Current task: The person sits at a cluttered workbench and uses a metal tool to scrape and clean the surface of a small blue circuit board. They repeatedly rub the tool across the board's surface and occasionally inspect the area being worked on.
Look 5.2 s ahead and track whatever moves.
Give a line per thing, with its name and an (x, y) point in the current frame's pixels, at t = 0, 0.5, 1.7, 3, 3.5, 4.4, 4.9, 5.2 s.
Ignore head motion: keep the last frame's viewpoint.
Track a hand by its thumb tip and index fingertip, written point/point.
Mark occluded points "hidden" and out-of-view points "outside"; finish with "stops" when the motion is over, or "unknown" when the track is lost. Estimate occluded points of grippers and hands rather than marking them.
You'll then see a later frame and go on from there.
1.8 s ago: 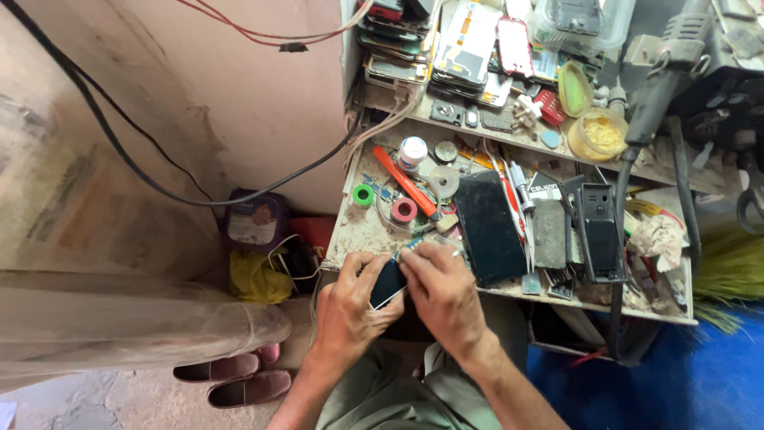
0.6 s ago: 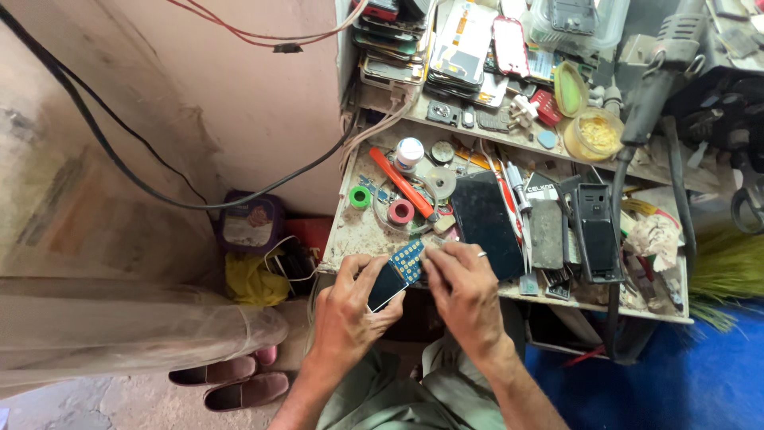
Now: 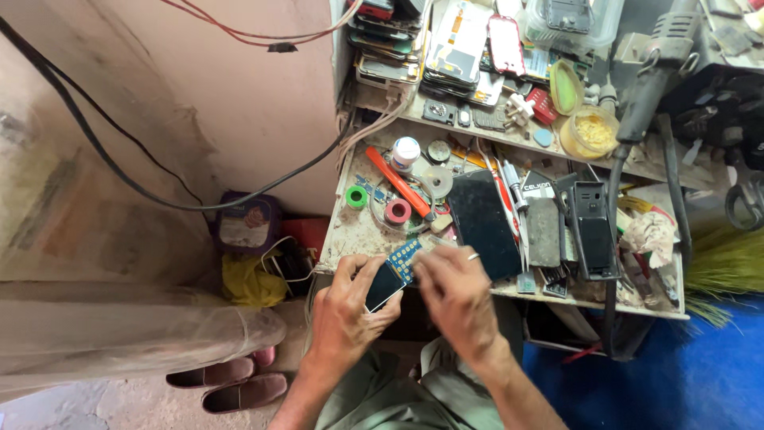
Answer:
small metal scraping tool: (417, 256) (439, 250) (424, 245) (396, 251) hidden hidden (405, 266) (408, 258)
right hand: (417, 272)/(417, 256) (446, 257)/(449, 242) (422, 263)/(424, 249) (419, 267)/(407, 252) (425, 276)/(409, 263) (427, 269)/(419, 256) (425, 272)/(420, 258) (420, 271)/(413, 256)

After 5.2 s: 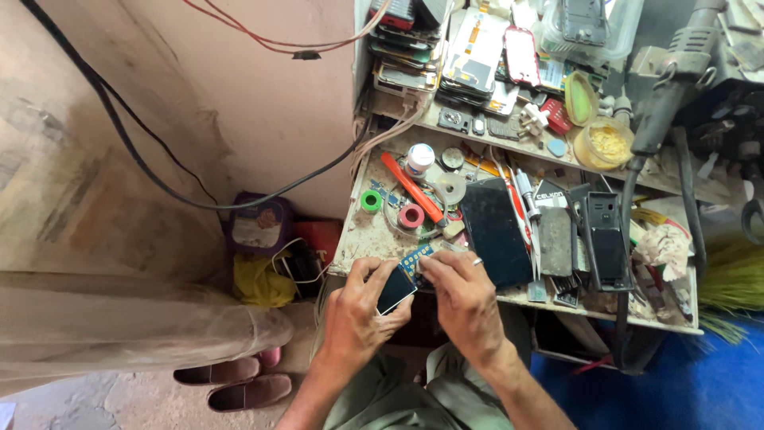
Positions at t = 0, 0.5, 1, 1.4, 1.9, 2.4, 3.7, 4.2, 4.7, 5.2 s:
small metal scraping tool: (419, 262) (430, 260) (441, 258) (450, 256) (441, 255) (432, 255) hidden (438, 255) (439, 255) (427, 263)
right hand: (430, 275)/(424, 259) (429, 270)/(420, 255) (429, 272)/(418, 260) (459, 266)/(460, 251) (430, 275)/(430, 260) (433, 273)/(435, 260) (430, 281)/(432, 266) (443, 270)/(446, 258) (440, 268)/(443, 256) (436, 271)/(433, 257)

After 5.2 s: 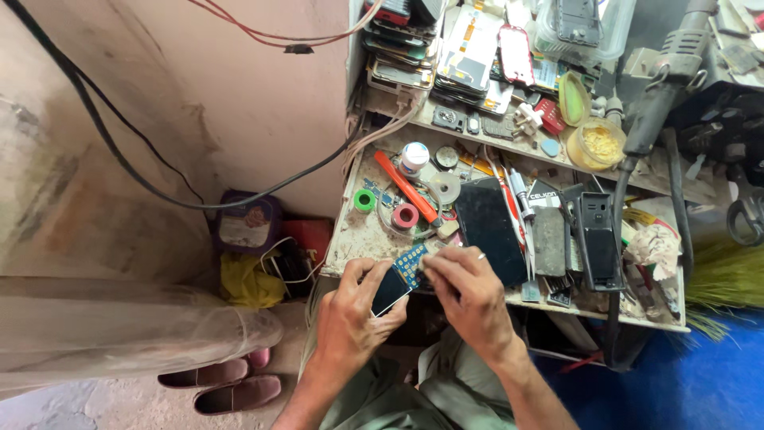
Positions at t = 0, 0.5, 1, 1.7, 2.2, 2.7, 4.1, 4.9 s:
small metal scraping tool: (421, 262) (415, 279) (408, 272) (432, 268) (423, 275) (414, 282) (420, 289) (430, 277)
right hand: (430, 270)/(427, 255) (431, 286)/(420, 273) (427, 281)/(417, 270) (438, 279)/(436, 265) (429, 284)/(429, 269) (430, 291)/(422, 279) (435, 287)/(428, 281) (442, 288)/(432, 277)

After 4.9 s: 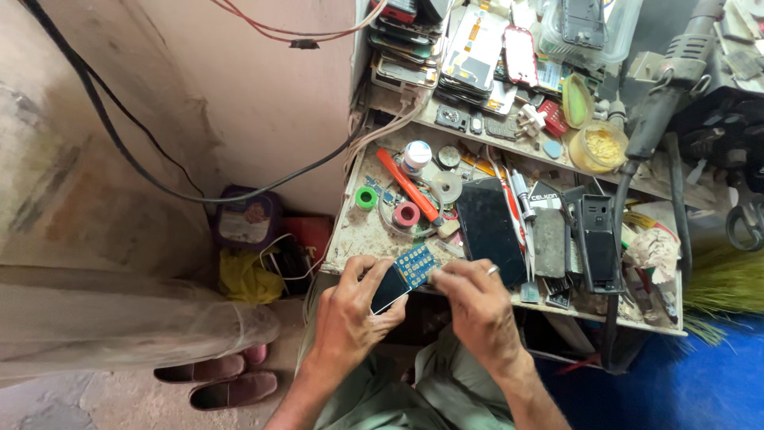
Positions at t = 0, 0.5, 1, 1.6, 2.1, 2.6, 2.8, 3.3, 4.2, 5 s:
small metal scraping tool: (431, 276) hidden hidden hidden hidden (430, 273) (454, 257) (428, 252) (418, 246) (425, 242)
right hand: (442, 287)/(433, 276) (443, 285)/(432, 274) (434, 290)/(426, 277) (435, 286)/(433, 274) (448, 276)/(450, 267) (439, 280)/(440, 269) (453, 267)/(457, 250) (432, 266)/(434, 249) (425, 255)/(426, 241) (426, 254)/(428, 240)

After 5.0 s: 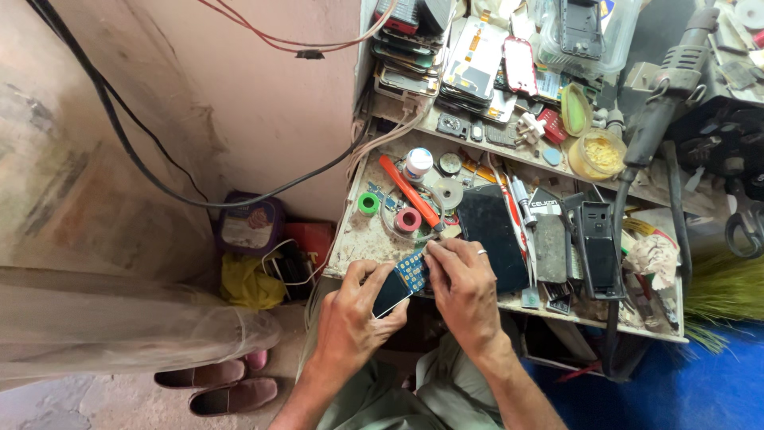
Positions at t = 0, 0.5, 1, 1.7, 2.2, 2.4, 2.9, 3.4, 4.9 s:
small metal scraping tool: (426, 247) (416, 256) (422, 252) (419, 254) (411, 260) (408, 262) (400, 267) hidden (410, 272)
right hand: (428, 259)/(429, 245) (424, 260)/(424, 247) (429, 260)/(430, 246) (420, 267)/(421, 253) (417, 272)/(407, 258) (423, 282)/(412, 270) (422, 278)/(408, 267) (426, 285)/(413, 277) (431, 280)/(416, 270)

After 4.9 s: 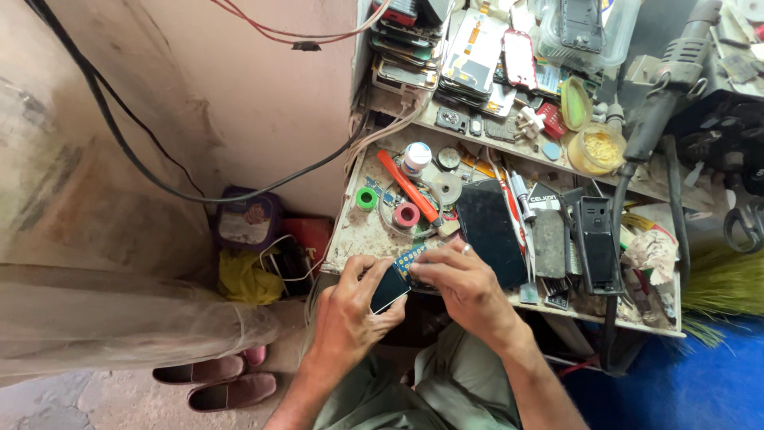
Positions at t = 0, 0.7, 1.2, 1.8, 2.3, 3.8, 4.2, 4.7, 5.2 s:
blue circuit board with phone screen: (400, 278) (402, 279) (401, 276) (401, 279) (402, 279) (400, 279) (398, 287) (401, 292) (414, 311)
small metal scraping tool: (409, 268) (420, 273) (427, 277) (418, 273) (411, 269) hidden hidden hidden hidden
left hand: (404, 297)/(391, 258) (404, 298)/(391, 260) (402, 297)/(390, 258) (402, 298)/(390, 258) (401, 299)/(389, 258) (400, 301)/(386, 261) (398, 305)/(386, 261) (398, 313)/(384, 268) (412, 333)/(400, 282)
right hand: (431, 275)/(415, 265) (433, 276)/(417, 270) (442, 283)/(433, 272) (440, 283)/(435, 270) (426, 276)/(422, 264) (461, 259)/(463, 245) (432, 274)/(432, 258) (449, 280)/(452, 276) (418, 317)/(428, 291)

